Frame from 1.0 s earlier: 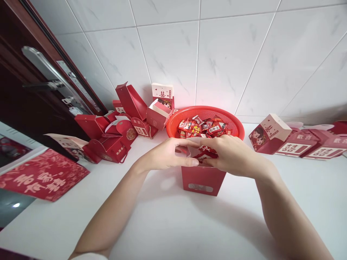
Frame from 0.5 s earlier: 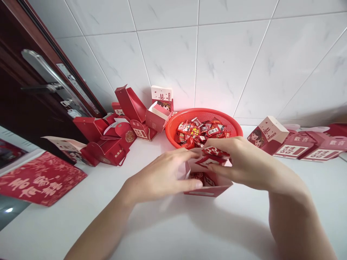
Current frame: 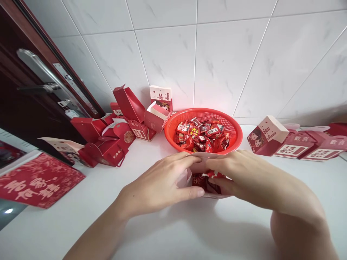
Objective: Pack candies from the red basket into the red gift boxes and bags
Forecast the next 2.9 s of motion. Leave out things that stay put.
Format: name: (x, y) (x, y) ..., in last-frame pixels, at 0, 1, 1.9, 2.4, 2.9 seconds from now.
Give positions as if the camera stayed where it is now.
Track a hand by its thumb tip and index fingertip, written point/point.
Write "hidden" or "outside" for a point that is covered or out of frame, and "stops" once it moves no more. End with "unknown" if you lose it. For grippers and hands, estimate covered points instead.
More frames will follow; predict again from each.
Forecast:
red gift box with window: (206, 184) (205, 179) (206, 193) (207, 193) (203, 189)
red patterned candy packet: (211, 153) (207, 150) (211, 181) (206, 188) hidden
left hand: (206, 190)/(208, 166) (202, 169)/(201, 153) (207, 204)/(209, 175) (212, 212)/(205, 188) (208, 198)/(202, 178)

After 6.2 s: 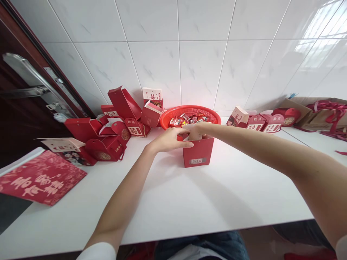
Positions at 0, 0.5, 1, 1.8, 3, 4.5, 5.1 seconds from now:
red gift box with window: (197, 150) (198, 150) (198, 151) (200, 148) (209, 161) (207, 159) (209, 158)
left hand: (196, 144)/(194, 136) (195, 145)/(194, 136) (196, 144)/(194, 136) (194, 138)/(197, 121) (200, 141)/(199, 141) (204, 140)/(201, 142) (204, 137)/(200, 141)

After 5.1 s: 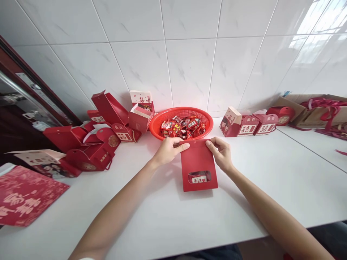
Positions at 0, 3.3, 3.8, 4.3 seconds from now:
red gift box with window: (198, 166) (276, 132) stops
red floral gift bag with calligraphy: (28, 195) hidden (136, 172) (175, 164)
right hand: (207, 141)/(210, 150) outside outside (140, 243)/(132, 241)

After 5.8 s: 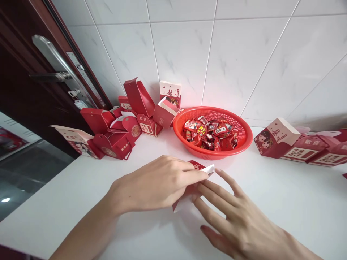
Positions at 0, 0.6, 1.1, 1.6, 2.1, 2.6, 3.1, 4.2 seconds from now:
red floral gift bag with calligraphy: (190, 182) (198, 177) stops
left hand: (193, 182)/(208, 184) (199, 163)/(207, 162) (200, 123)/(203, 121) (193, 131)/(195, 124) (205, 112)/(203, 112) (198, 135)/(195, 132) (206, 111)/(204, 109) (212, 144)/(207, 137)
right hand: (206, 221)/(192, 204) (220, 180)/(214, 159) (219, 155)/(219, 151) stops

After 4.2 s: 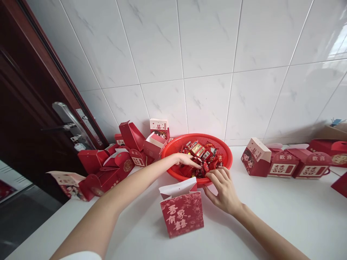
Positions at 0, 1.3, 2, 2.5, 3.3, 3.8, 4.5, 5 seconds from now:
left hand: (200, 170)/(197, 163) (188, 144)/(192, 142) (193, 173)/(194, 167) unknown
right hand: (206, 183)/(203, 178) (206, 184)/(204, 177) (206, 184)/(204, 178) (209, 171)/(208, 165) (211, 142)/(215, 145) (214, 141)/(216, 142) (216, 142)/(219, 143) (218, 141)/(221, 142)

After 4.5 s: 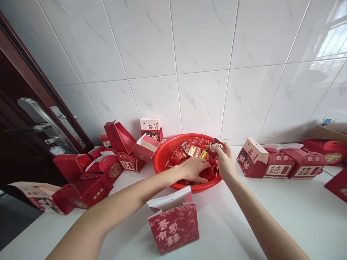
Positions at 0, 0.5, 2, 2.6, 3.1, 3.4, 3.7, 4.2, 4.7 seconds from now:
small orange-red wrapped candy: hidden hidden hidden hidden hidden (192, 162) (195, 148) (197, 141) (203, 147)
left hand: (205, 179)/(206, 171) (193, 145)/(193, 145) (201, 175)/(204, 176) (186, 167)/(195, 164) (183, 168)/(189, 166) (188, 167)/(190, 165) (196, 153)/(196, 149) (196, 147)/(195, 139) (203, 153)/(203, 146)
right hand: (212, 144)/(215, 145) (214, 143)/(217, 143) (212, 142)/(216, 147) (212, 142)/(214, 147) (211, 143)/(214, 147) (211, 143)/(214, 147) (212, 143)/(214, 146) (212, 143)/(215, 146) (206, 145)/(209, 150)

